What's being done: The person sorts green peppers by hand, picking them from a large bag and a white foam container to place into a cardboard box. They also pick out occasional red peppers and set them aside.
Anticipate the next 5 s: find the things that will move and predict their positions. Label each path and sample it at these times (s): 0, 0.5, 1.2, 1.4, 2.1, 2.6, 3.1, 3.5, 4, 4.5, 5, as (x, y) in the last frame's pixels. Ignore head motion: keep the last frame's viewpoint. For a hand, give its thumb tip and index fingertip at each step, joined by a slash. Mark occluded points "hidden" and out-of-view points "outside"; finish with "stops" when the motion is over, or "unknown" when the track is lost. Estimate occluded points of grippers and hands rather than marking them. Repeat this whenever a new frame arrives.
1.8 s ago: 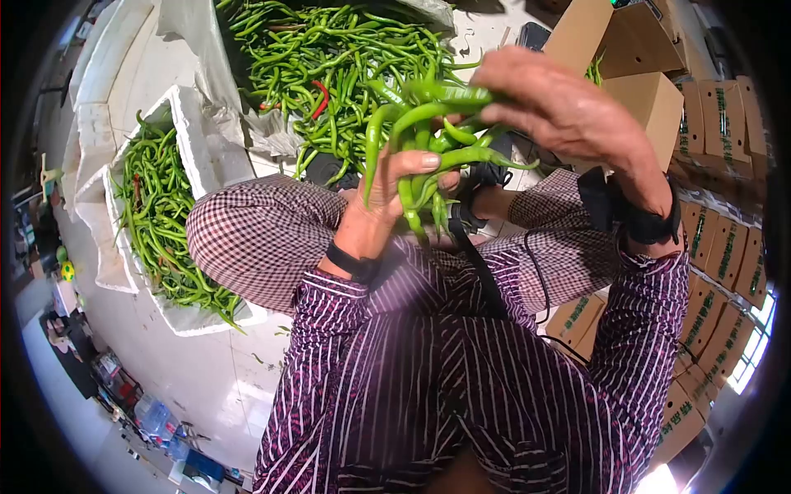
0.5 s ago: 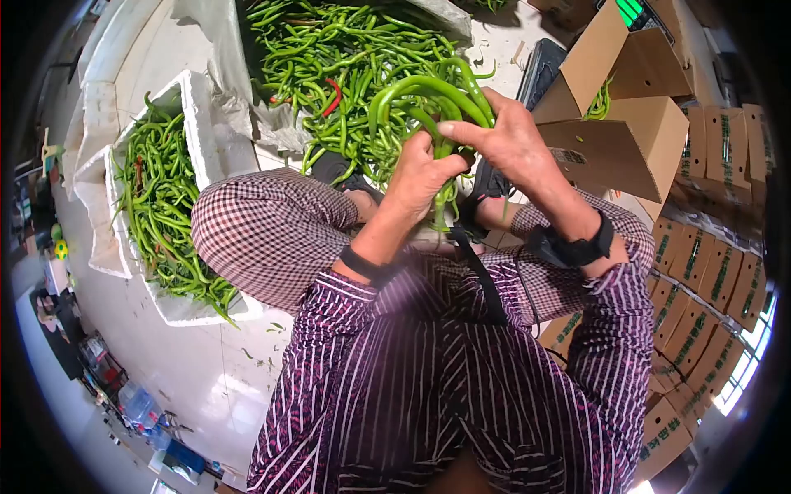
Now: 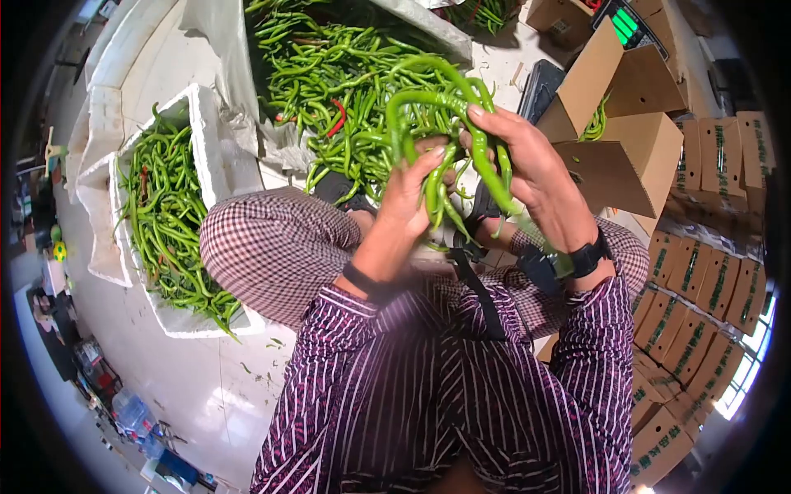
bunch of green peppers: (435, 179) (432, 159) (439, 161) (443, 160) (449, 160) (447, 166) (454, 168) (442, 170) (439, 159) (425, 168) (413, 166)
handful of long green peppers: (484, 142) (585, 142) hidden hidden hidden hidden hidden hidden hidden hidden hidden
handful of green peppers: hidden hidden hidden hidden hidden hidden hidden (495, 136) (484, 166) (489, 166) (492, 161)
left hand: (437, 143)/(451, 135) (427, 147)/(431, 133) (433, 148)/(431, 145) (420, 150)/(428, 142) (386, 158)/(455, 130) (441, 160)/(457, 130) (462, 165)/(464, 139) (453, 161)/(458, 141) (469, 184)/(467, 169) (450, 158)/(454, 158) (451, 171)/(449, 161)
right hand: (474, 107)/(464, 118) (588, 151)/(564, 127) (670, 146)/(651, 125) (544, 215)/(525, 197) (500, 134)/(475, 120) (505, 136)/(496, 112) (498, 136)/(485, 123) (483, 139)/(476, 129) (471, 162)/(454, 143) (476, 159)/(469, 143) (505, 133)/(486, 133)

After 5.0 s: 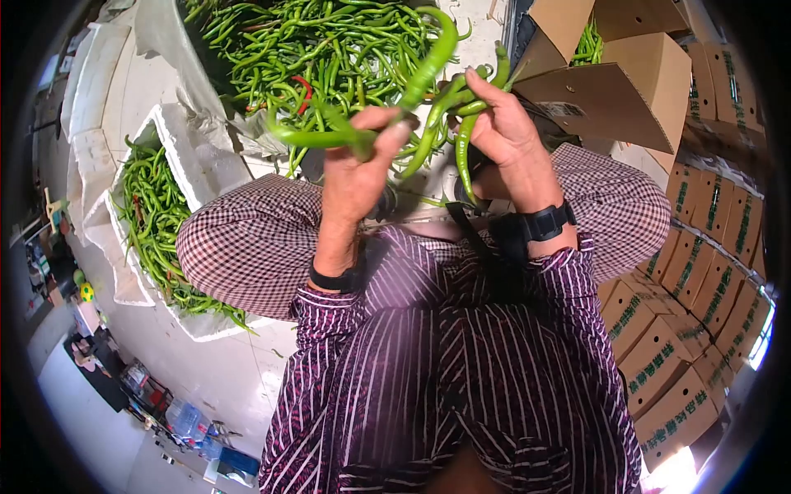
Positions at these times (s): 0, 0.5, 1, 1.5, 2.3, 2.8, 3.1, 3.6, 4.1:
bunch of green peppers: (358, 133) (327, 129) (340, 122) (390, 104) hidden hidden hidden hidden hidden
handful of green peppers: (462, 105) (468, 101) (563, 94) (659, 24) (702, 81) hidden hidden hidden hidden
curved red pepper: (308, 94) (308, 94) (308, 94) (308, 94) (308, 94) (308, 94) (306, 90) (276, 86) (135, 208)
left hand: (403, 129)/(403, 117) (359, 104)/(375, 99) (383, 117)/(370, 85) (414, 131)/(402, 99) (394, 244)/(372, 129) (271, 144)/(271, 137) (303, 110)/(296, 101) (265, 81)/(268, 77) (145, 213)/(130, 207)
right hand: (472, 71)/(449, 75) (476, 69)/(456, 66) (566, 69)/(532, 47) (680, 41)/(682, 33) unknown

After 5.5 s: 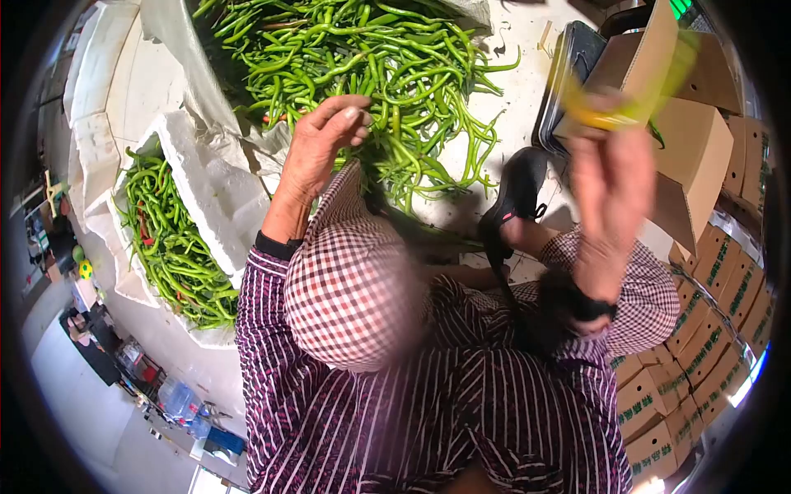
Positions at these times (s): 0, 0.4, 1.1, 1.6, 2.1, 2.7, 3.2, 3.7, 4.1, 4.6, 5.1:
yellowish-green pepper: (618, 114) (647, 143) hidden hidden hidden hidden hidden hidden hidden hidden hidden
bunch of green peppers: hidden hidden (360, 95) (361, 101) (381, 96) (255, 60) (383, 235) (412, 256) (386, 223) (428, 207) (446, 188)
handful of green and yellowish peppers: hidden hidden (390, 104) (406, 106) (434, 88) (482, 102) (538, 187) (593, 153) (551, 189) (511, 209) (563, 220)
left hand: (355, 113)/(367, 107) (337, 149)/(333, 142) (382, 115)/(353, 108) (371, 113)/(374, 100) (387, 116)/(393, 101) (288, 51)/(307, 45) (464, 282)/(433, 226) (450, 284)/(441, 244) (415, 232)/(410, 211) (463, 232)/(453, 193) (468, 230)/(460, 191)
right hand: (610, 133)/(606, 97) (597, 194)/(573, 162) (380, 120)/(379, 100) (398, 135)/(398, 106) (408, 114)/(394, 103) (461, 76)/(438, 71) (574, 125)/(520, 119) (602, 131)/(578, 115) (564, 158)/(525, 144) (536, 179)/(506, 157) (568, 215)/(541, 185)

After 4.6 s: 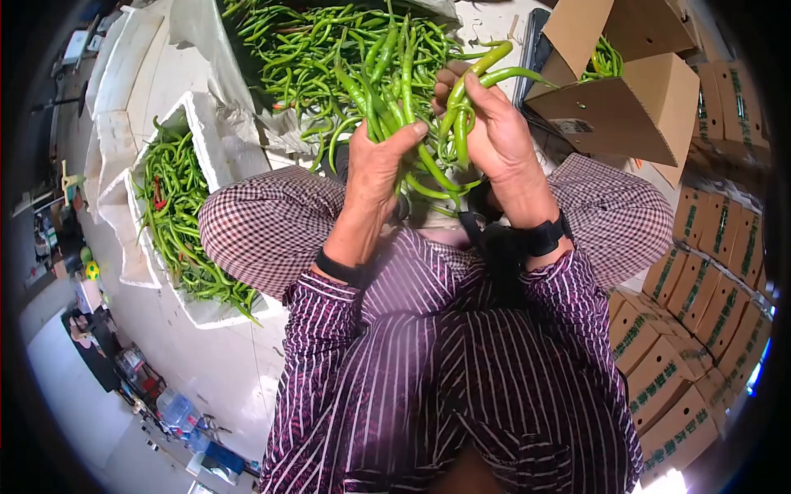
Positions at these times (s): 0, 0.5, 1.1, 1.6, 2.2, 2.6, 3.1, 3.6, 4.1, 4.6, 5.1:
bunch of green peppers: (395, 111) (416, 111) (403, 106) (352, 110) (360, 98) (366, 104) (354, 111) (375, 126) (388, 111) (398, 123) (420, 118)
handful of green and yellowish peppers: (462, 105) (499, 92) (469, 125) (502, 134) (480, 137) (464, 156) (517, 119) (731, 112) hidden hidden hidden
left hand: (425, 126)/(417, 105) (438, 145)/(429, 117) (433, 127)/(422, 105) (376, 100)/(378, 99) (398, 108)/(386, 87) (404, 112)/(394, 93) (386, 108)/(376, 98) (391, 110)/(385, 97) (393, 109)/(411, 89) (400, 115)/(419, 98) (454, 138)/(451, 119)
right hand: (475, 74)/(450, 65) (498, 81)/(474, 70) (447, 150)/(445, 124) (496, 117)/(475, 99) (477, 134)/(449, 130) (459, 147)/(430, 147) (513, 125)/(497, 112) (731, 99)/(728, 77) (574, 202)/(564, 159) (446, 187)/(438, 175) (491, 153)/(475, 134)

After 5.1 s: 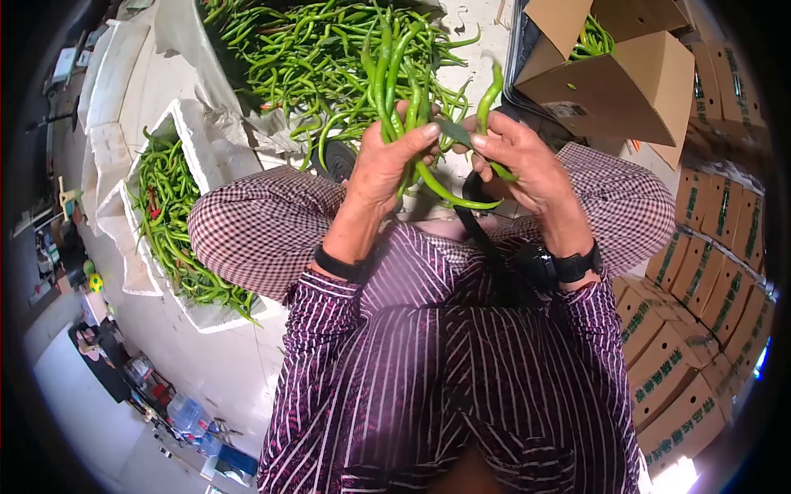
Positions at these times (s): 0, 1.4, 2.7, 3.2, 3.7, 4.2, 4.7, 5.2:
bunch of green peppers: (400, 109) (391, 116) (507, 111) (455, 127) (485, 105) (482, 103) (560, 102) (701, 46)
single green pepper: (486, 114) (140, 222) hidden hidden hidden hidden hidden hidden
left hand: (436, 127)/(433, 108) (416, 128)/(412, 117) (364, 102)/(390, 88) (374, 100)/(385, 87) (362, 109)/(371, 94) (413, 118)/(411, 101) (424, 124)/(425, 105) (458, 117)/(455, 104)
right hand: (477, 140)/(460, 121) (195, 265)/(205, 233) (473, 136)/(478, 121) (451, 142)/(436, 126) (485, 113)/(468, 83) (478, 119)/(462, 95) (562, 119)/(540, 88) (704, 73)/(701, 52)

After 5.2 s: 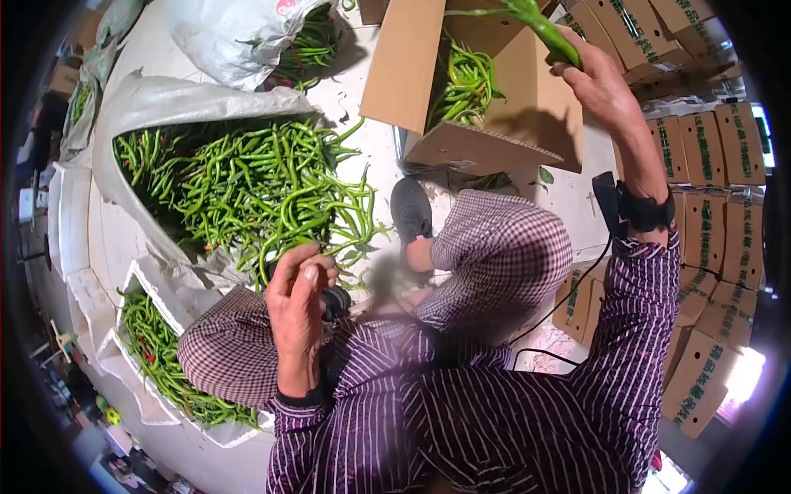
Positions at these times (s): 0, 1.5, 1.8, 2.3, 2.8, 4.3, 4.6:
handful of long green peppers: hidden hidden hidden (226, 217) (261, 257) (228, 221) (246, 188)
handful of green peppers: hidden hidden hidden hidden (313, 205) (303, 195) (309, 183)
left hand: (312, 266)/(314, 246) (254, 261)/(252, 255) (281, 212)/(273, 201) (224, 225)/(224, 220) (281, 251)/(286, 254) (241, 218)/(237, 213) (255, 209)/(251, 192)
right hand: (557, 62)/(547, 37) (341, 277)/(338, 269) (338, 221)/(338, 217) (339, 209)/(342, 201) (314, 208)/(312, 198) (301, 202)/(301, 199) (304, 192)/(301, 182)

